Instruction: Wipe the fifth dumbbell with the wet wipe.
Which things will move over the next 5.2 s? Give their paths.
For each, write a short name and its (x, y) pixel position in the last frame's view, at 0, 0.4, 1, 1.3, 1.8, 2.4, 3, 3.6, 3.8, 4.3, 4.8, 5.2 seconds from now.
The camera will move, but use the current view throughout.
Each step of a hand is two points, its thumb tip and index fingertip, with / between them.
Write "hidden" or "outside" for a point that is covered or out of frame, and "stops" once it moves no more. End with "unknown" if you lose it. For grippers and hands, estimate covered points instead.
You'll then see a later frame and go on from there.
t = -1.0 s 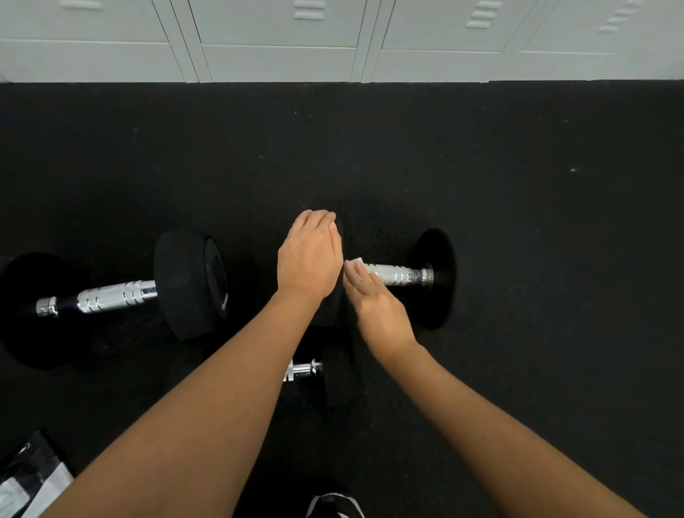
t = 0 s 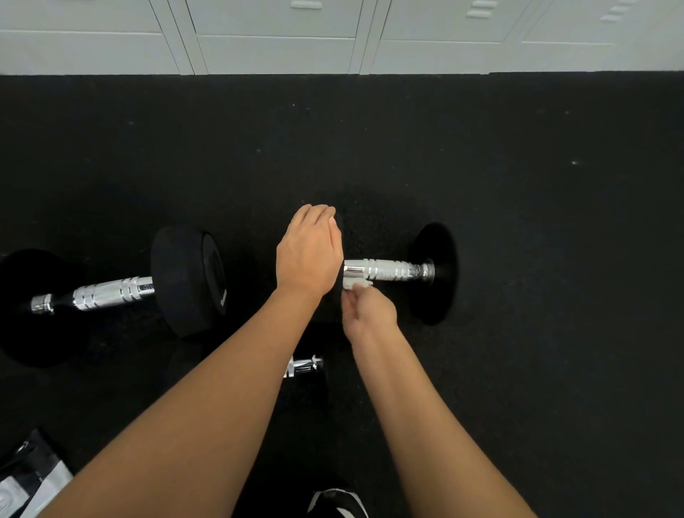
white wet wipe: (356, 283) (374, 283) (379, 284) (406, 284) (414, 247) (407, 261) (385, 261) (363, 269) (395, 273) (393, 265) (390, 310) (380, 282)
right hand: (354, 290)/(349, 279) (368, 288)/(367, 282) (374, 289)/(375, 280) (400, 290)/(402, 282) (422, 279)/(422, 242) (418, 285)/(419, 249) (385, 289)/(381, 257) (381, 307)/(366, 269) (407, 309)/(397, 275) (390, 282)/(386, 272) (400, 318)/(403, 307) (396, 284)/(387, 285)

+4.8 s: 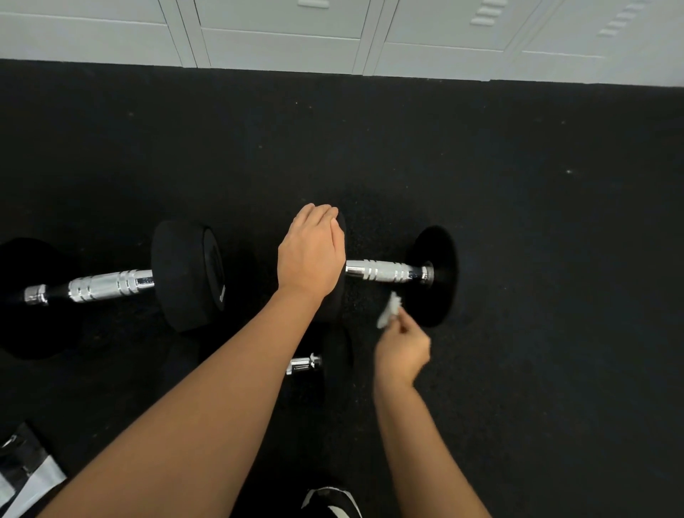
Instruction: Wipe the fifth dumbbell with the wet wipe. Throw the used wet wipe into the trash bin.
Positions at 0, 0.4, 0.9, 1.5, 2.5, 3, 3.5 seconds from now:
white wet wipe: (389, 310) (379, 282) (409, 260) (360, 255) (142, 112) hidden outside
left hand: (329, 219)/(328, 207) (330, 218)/(329, 206) (329, 220)/(329, 207) (330, 218)/(331, 205) (100, 88)/(109, 84) unknown
right hand: (399, 318)/(402, 307) (396, 284)/(387, 285) (416, 267)/(412, 258) (367, 274)/(357, 252) (165, 89)/(165, 82) outside outside

